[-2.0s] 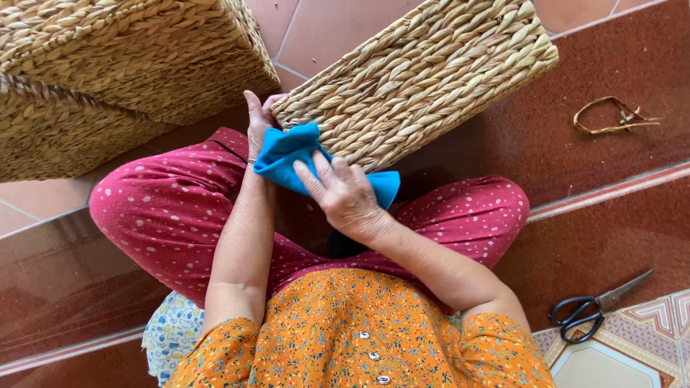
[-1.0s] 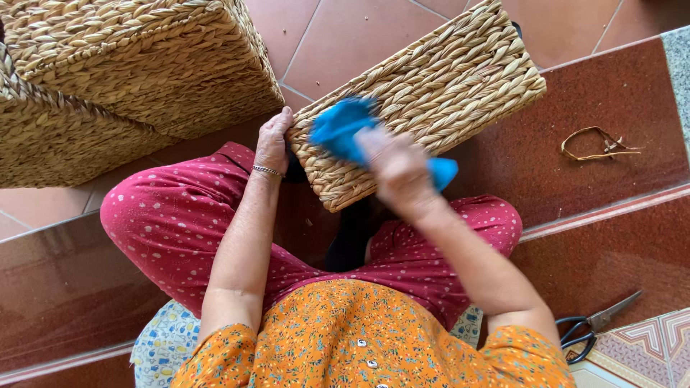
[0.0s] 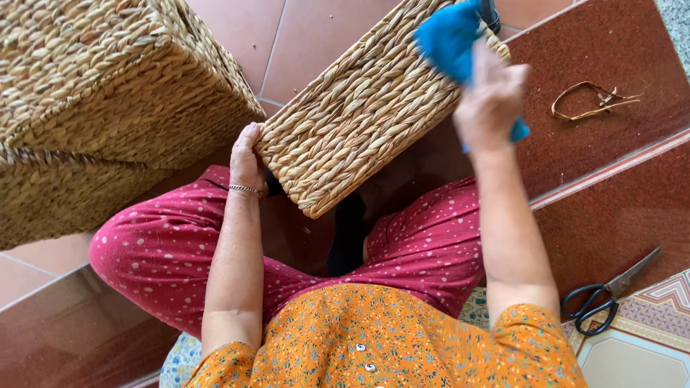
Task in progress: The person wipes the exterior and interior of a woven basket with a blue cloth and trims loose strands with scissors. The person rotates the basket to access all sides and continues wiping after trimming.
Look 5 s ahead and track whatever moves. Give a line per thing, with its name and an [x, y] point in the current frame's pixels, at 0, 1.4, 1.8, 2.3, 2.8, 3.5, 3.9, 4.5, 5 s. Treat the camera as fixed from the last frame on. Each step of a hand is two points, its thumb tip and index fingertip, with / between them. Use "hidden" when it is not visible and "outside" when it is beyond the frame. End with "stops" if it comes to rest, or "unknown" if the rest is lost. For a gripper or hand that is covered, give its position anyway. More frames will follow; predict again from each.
small rectangular woven basket: [377, 106] [377, 118] [436, 102] [426, 109] [442, 93] [449, 84] [432, 109] [446, 104] [452, 92]
blue cloth: [458, 52] [530, 83] [578, 97] [514, 96] [358, 188] [342, 180] [584, 16] [470, 110] [370, 182]
left hand: [254, 127]/[263, 119] outside/[407, 26] outside/[363, 28] [287, 76]/[316, 104] [346, 78]/[340, 99] [302, 50]/[353, 95] [353, 92]/[359, 104] [354, 86]/[360, 101] [347, 79]/[337, 99]
right hand: [478, 78]/[483, 41] [531, 110]/[544, 78] [577, 142]/[630, 95] [505, 137]/[547, 108] [393, 211]/[380, 193] [375, 202]/[362, 185] [575, 53]/[641, 5] [502, 138]/[513, 109] [398, 212]/[394, 191]

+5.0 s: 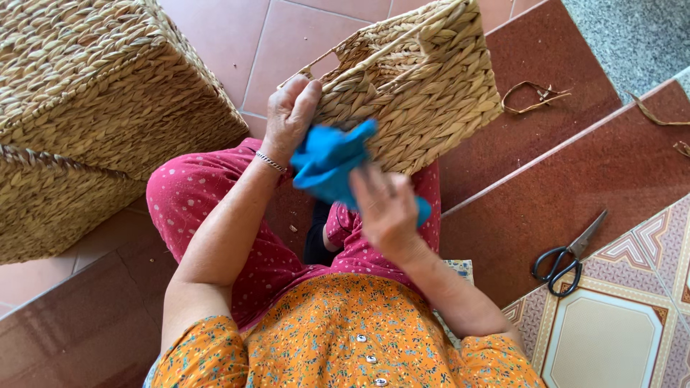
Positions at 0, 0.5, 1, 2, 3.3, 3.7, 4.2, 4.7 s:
small rectangular woven basket: [401, 92] [385, 100] [397, 87] [387, 101] [412, 78] [384, 98] [400, 90] [404, 84]
blue cloth: [340, 167] [488, 79] [352, 163] [474, 58] [357, 164] [502, 55] [398, 113] [368, 141]
left hand: [316, 83]/[309, 103] [317, 85]/[309, 105] [316, 97]/[315, 104] [321, 102]/[323, 112] [322, 99]/[327, 105] [320, 97]/[323, 107] [322, 97]/[326, 106] [318, 85]/[321, 106]
right hand: [367, 196]/[360, 170] [485, 110]/[515, 70] [388, 180]/[377, 160] [482, 93]/[509, 54] [381, 177]/[377, 152] [483, 85]/[527, 55] [415, 138]/[430, 106] [383, 174]/[388, 137]

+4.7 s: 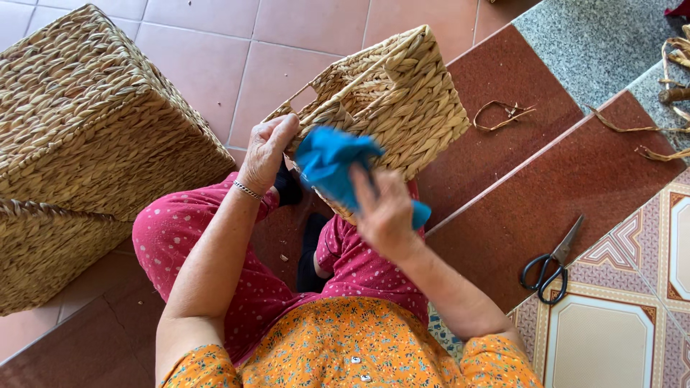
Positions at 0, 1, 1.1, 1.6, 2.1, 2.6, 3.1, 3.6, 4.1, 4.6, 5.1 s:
small rectangular woven basket: [372, 113] [370, 123] [367, 127] [376, 118] [376, 131] [388, 149] [380, 134] [368, 156] [370, 144] [364, 155] [375, 151]
blue cloth: [343, 167] [368, 183] [414, 145] [350, 215] [431, 142] [367, 221] [498, 186] [420, 138] [309, 213] [438, 109] [371, 181]
left hand: [292, 121]/[298, 139] [296, 128]/[304, 138] [297, 126]/[303, 142] [291, 123]/[303, 126] [293, 121]/[306, 99] [443, 76]/[411, 82] [285, 77]/[273, 112] [245, 163]/[267, 174] [271, 160]/[278, 167] [281, 165]/[286, 177] [324, 142]/[324, 155]
right hand: [361, 196]/[360, 163] [386, 206]/[388, 177] [423, 170]/[438, 139] [372, 240]/[367, 207] [432, 177]/[454, 144] [386, 254]/[386, 220] [489, 207]/[503, 188] [416, 155]/[427, 125] [324, 217]/[305, 199] [432, 129]/[447, 98] [392, 191]/[375, 170]

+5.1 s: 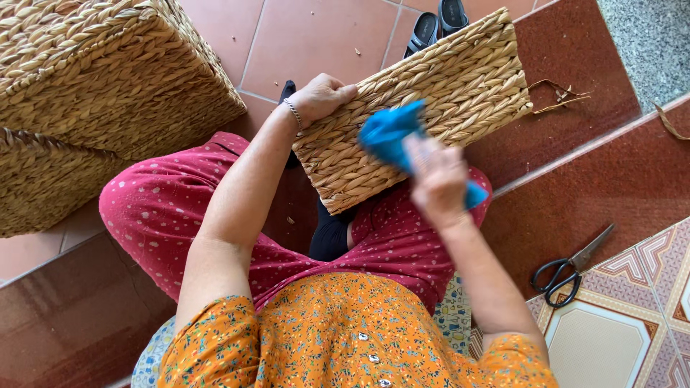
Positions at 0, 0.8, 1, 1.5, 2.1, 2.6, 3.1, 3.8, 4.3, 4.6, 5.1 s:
small rectangular woven basket: [415, 110] [411, 116] [407, 114] [427, 113] [416, 123] [395, 97] [401, 103] [395, 93] [379, 90] [379, 86] [382, 81]
blue cloth: [401, 142] [469, 107] [555, 84] [377, 181] [595, 195] [518, 243] stops
black-handled scissors: [574, 264] [574, 264] [574, 264] [574, 264] [574, 264] [574, 264] [589, 283] [559, 151] [437, 134] [425, 139] [425, 117]
left hand: [359, 89]/[355, 105] [354, 89]/[357, 99] [356, 90]/[356, 102] [362, 105]/[363, 115] [355, 103]/[358, 114] [339, 111]/[346, 117] [361, 45]/[369, 56] [364, 35]/[369, 31] [345, 55]/[352, 29] [343, 46]/[354, 36] [342, 45]/[356, 36]
right hand: [427, 160]/[414, 134] [467, 124]/[460, 98] [520, 103]/[551, 71] [380, 194]/[364, 175] [553, 214]/[588, 199] [551, 296]/[572, 297] [557, 295]/[598, 295] [523, 174]/[569, 153] [414, 177]/[466, 133] [406, 178]/[452, 137] [417, 146]/[451, 111]

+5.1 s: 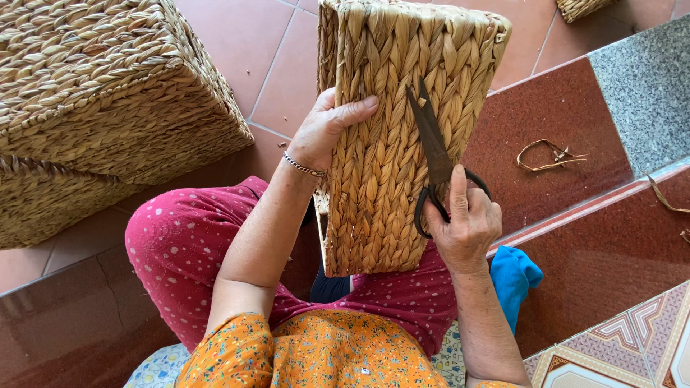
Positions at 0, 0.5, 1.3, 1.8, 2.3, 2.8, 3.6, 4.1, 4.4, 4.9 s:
small rectangular woven basket: [401, 135] [401, 136] [392, 141] [394, 141] [398, 140] [388, 139] [421, 103] [394, 108] [418, 123] [464, 159]
blue cloth: [512, 282] [512, 282] [512, 282] [512, 282] [512, 282] [512, 282] [512, 282] [513, 275] [529, 284] [537, 258]
black-handled scissors: [440, 170] [448, 185] [411, 161] [403, 149] [480, 164] [580, 306] [559, 340] stops
left hand: [370, 101]/[381, 94] [339, 78]/[373, 73] [343, 80]/[357, 88] [343, 82]/[357, 87] [345, 76]/[361, 79] [338, 49]/[343, 52] [359, 120]/[375, 110] [345, 128]/[353, 125] [354, 146]/[361, 135] [407, 149]/[404, 143]
right hand: [425, 192]/[460, 166] [432, 205]/[460, 180] [422, 177]/[446, 150] [415, 172]/[436, 140] [467, 174]/[503, 150] [557, 303]/[577, 307] [518, 292]/[554, 293] [491, 261]/[528, 248] [518, 254]/[554, 251] [462, 213]/[503, 191]

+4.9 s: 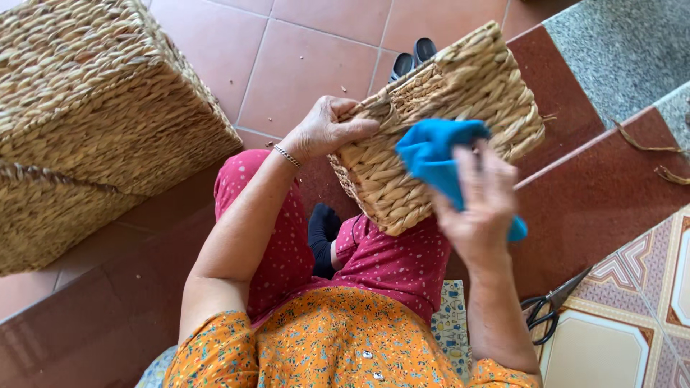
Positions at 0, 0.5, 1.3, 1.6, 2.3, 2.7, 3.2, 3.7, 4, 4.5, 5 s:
small rectangular woven basket: [433, 127] [430, 136] [421, 142] [429, 126] [426, 120] [412, 136] [373, 164] [333, 163] [352, 169] [323, 161] [328, 151]
blue cloth: [447, 162] [525, 128] [592, 123] [387, 191] [402, 178] [633, 131] [560, 235] [401, 246] [382, 161] [364, 118] [380, 136]
left hand: [375, 127]/[374, 123] [377, 147]/[367, 143] [367, 120]/[366, 134] [359, 104]/[352, 121] [347, 93]/[344, 109] [345, 103]/[342, 114] [335, 82]/[312, 104] [224, 121]/[227, 119] [245, 146]/[240, 145] [269, 212]/[240, 187] [266, 188]/[244, 157]
right hand: [436, 179]/[469, 147] [485, 165]/[499, 148] [516, 125]/[543, 109] [363, 213]/[356, 190] [374, 191]/[371, 165] [507, 133]/[541, 110] [467, 221]/[477, 198] [379, 276]/[376, 248] [410, 210]/[415, 184] [399, 172]/[408, 145] [404, 173]/[414, 153]

